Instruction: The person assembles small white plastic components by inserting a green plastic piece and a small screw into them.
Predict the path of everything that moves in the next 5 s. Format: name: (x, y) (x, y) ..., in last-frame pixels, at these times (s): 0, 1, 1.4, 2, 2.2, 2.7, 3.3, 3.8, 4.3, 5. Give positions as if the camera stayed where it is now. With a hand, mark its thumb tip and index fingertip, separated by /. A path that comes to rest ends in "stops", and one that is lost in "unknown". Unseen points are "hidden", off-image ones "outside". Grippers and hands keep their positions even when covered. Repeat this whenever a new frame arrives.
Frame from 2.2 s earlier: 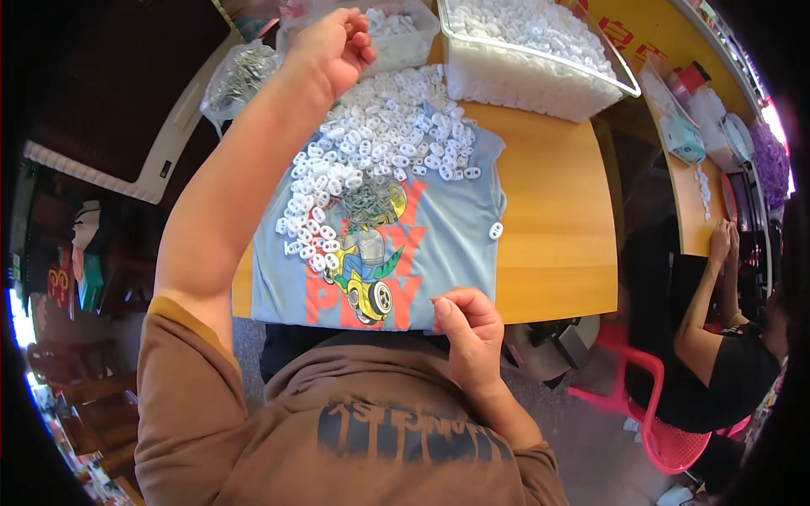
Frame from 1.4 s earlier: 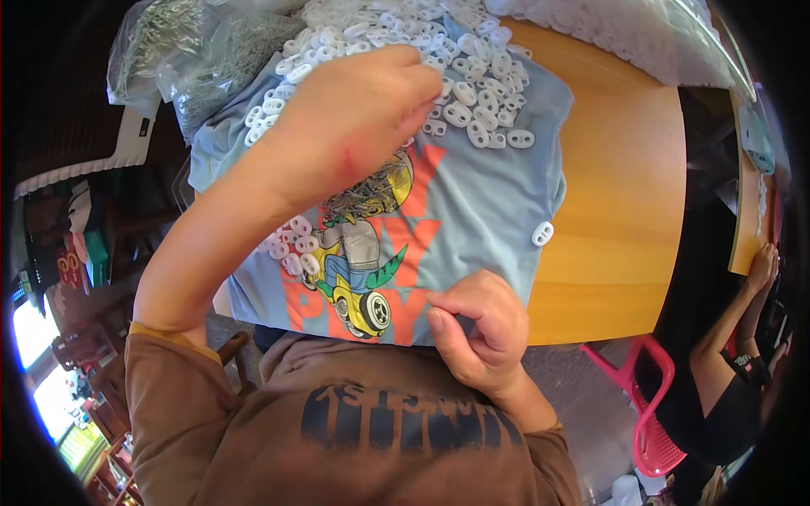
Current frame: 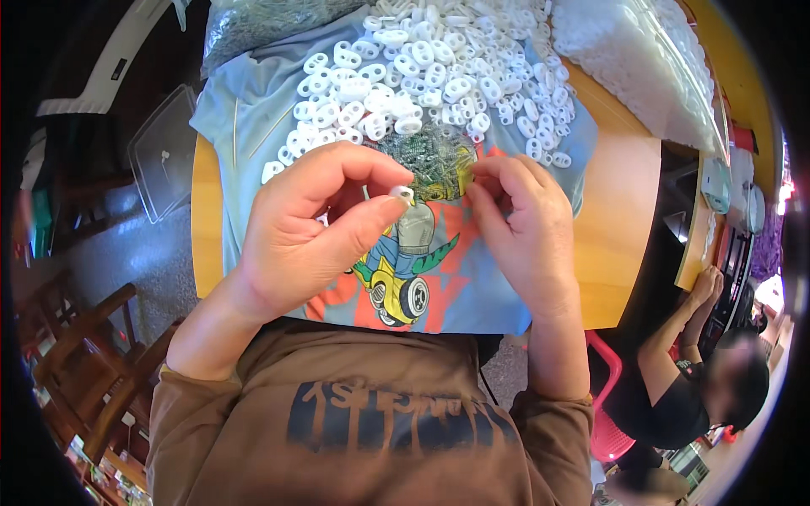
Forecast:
small white two-hole cord-lock insert: (402, 195) (416, 190) (501, 201) (508, 193) (511, 190) (486, 184) (490, 184) (500, 180) (503, 172) (452, 120)
small metal spring: (468, 178) (482, 192) (509, 200) (524, 183) (534, 181) (496, 189) (495, 188) (504, 177) (506, 175) hidden
left hand: (385, 207)/(394, 176) (400, 194)/(412, 162) (469, 198)/(496, 184) (491, 177)/(510, 168) (497, 181)/(520, 167) (475, 173)/(489, 147) (470, 175)/(492, 155) (470, 175)/(492, 160) (479, 170)/(497, 150) (440, 112)/(450, 91)
right hand: (481, 187)/(487, 177) (492, 194)/(493, 192) (529, 200)/(515, 198) (535, 191)/(524, 182) (550, 186)/(542, 177) (519, 193)/(515, 185) (512, 193)/(510, 185) (504, 183)/(518, 181) (513, 178)/(516, 167) (538, 174)/(550, 143)

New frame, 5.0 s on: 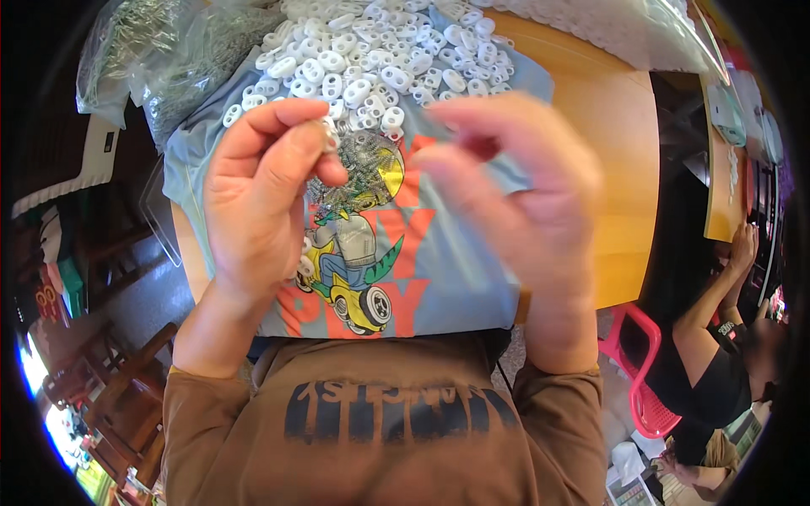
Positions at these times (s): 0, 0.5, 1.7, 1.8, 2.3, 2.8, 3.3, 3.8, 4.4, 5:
white oval cord-lock shell: hidden (530, 214) (406, 248) (377, 238) (381, 236) (402, 234) (462, 265) (445, 274) (452, 266) (435, 276)
small white two-hole cord-lock insert: (329, 133) (317, 129) (390, 245) (361, 224) (359, 209) (355, 211) (391, 240) (390, 254) (396, 254) (400, 256)
small metal spring: hidden hidden hidden hidden hidden hidden (408, 246) (405, 261) (414, 261) (414, 268)
left hand: (308, 132)/(321, 104) (289, 123)/(306, 94) (379, 225)/(400, 192) (347, 207)/(362, 184) (348, 188)/(364, 171) (346, 193)/(356, 174) (369, 220)/(389, 195) (364, 230)/(391, 206) (376, 238)/(402, 215) (377, 252)/(398, 227)
right hand: (442, 158)/(445, 116) (543, 213)/(546, 192) (442, 240)/(415, 212) (413, 244)/(386, 211) (395, 253)/(373, 221) (421, 236)/(399, 201) (484, 285)/(446, 224) (471, 286)/(428, 240) (473, 273)/(448, 212) (438, 299)/(439, 234)

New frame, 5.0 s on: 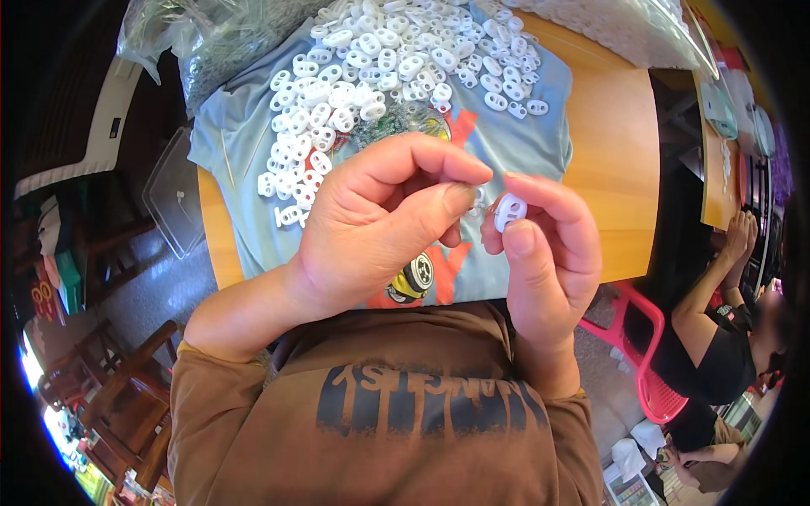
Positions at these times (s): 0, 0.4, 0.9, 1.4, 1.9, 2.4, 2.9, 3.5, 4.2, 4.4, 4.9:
white oval cord-lock shell: (510, 213) (503, 209) (504, 205) (510, 210) (507, 219) (504, 216) (519, 228) (520, 244) (516, 247) (517, 247) (512, 256)
small white two-hole cord-lock insert: (476, 197) (479, 203) (485, 209) (497, 223) (498, 233) (491, 230) (507, 243) (512, 262) (514, 265) stops
left hand: (456, 193)/(474, 171) (457, 197)/(478, 176) (463, 205)/(480, 176) (478, 221)/(500, 179) (476, 232)/(501, 189) (468, 227)/(493, 183) (479, 248)/(510, 196) (484, 272)/(509, 214) (494, 280)/(499, 227) (489, 275)/(503, 226) (488, 278)/(499, 237)
right hand: (513, 233)/(512, 176) (493, 223)/(501, 180) (511, 224)/(515, 173) (502, 234)/(521, 187) (502, 241)/(517, 201) (497, 239)/(513, 200) (506, 264)/(529, 202) (523, 286)/(520, 214) (545, 292)/(518, 217) (545, 285)/(517, 214) (537, 291)/(519, 227)

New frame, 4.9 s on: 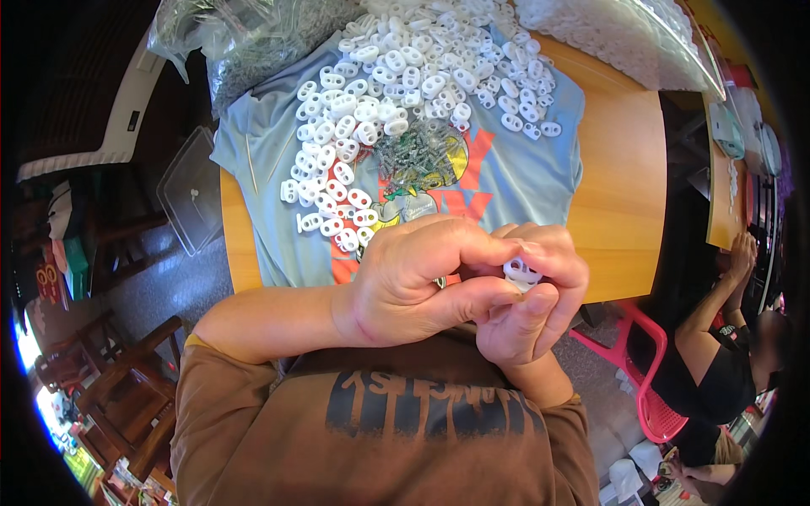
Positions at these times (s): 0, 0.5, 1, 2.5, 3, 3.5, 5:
white oval cord-lock shell: (521, 269) (518, 269) (515, 222) hidden hidden hidden hidden
small white two-hole cord-lock insert: (461, 116) (461, 116) (461, 116) (461, 116) (497, 134) (528, 151) (537, 155)
left hand: (498, 289)/(510, 252) (496, 290)/(508, 248) (503, 229)/(510, 204) (433, 132)/(441, 118) (463, 125)/(465, 109) (499, 137)/(488, 135) (448, 147)/(456, 136)
right hand: (543, 302)/(529, 242) (538, 295)/(530, 250) (520, 229)/(526, 203) (561, 141)/(552, 129) (545, 146)/(537, 133) (525, 145)/(518, 132) (532, 148)/(526, 132)

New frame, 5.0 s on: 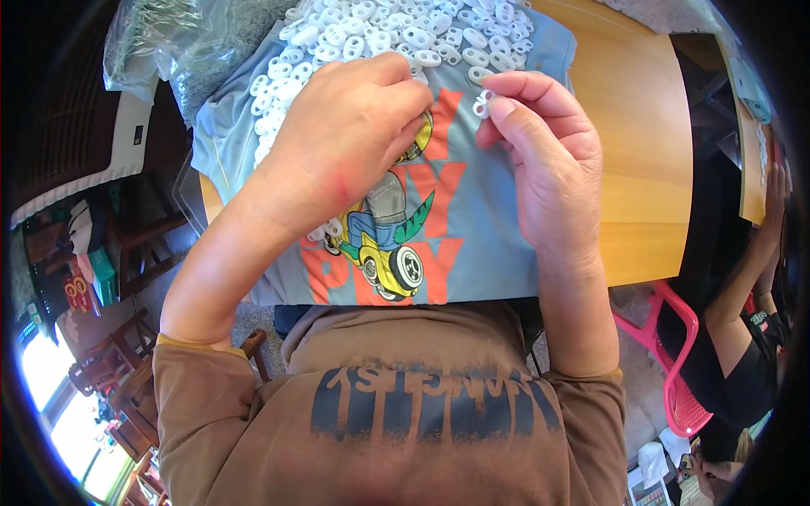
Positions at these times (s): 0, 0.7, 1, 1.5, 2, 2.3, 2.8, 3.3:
small white two-hole cord-lock insert: (483, 104) (461, 134) (471, 137) (474, 139) (470, 133) (469, 137) (474, 145) (474, 137)
left hand: (409, 115)/(417, 101) (436, 134)/(430, 124) (446, 139)/(438, 135) (433, 133)/(433, 130) (434, 132)/(437, 127) (450, 138)/(446, 131) (440, 153)/(443, 133) (445, 140)/(448, 128)
right hand: (501, 100)/(492, 82) (485, 122)/(474, 101) (489, 133)/(482, 107) (493, 138)/(485, 114) (481, 145)/(479, 123) (487, 142)/(479, 126) stops

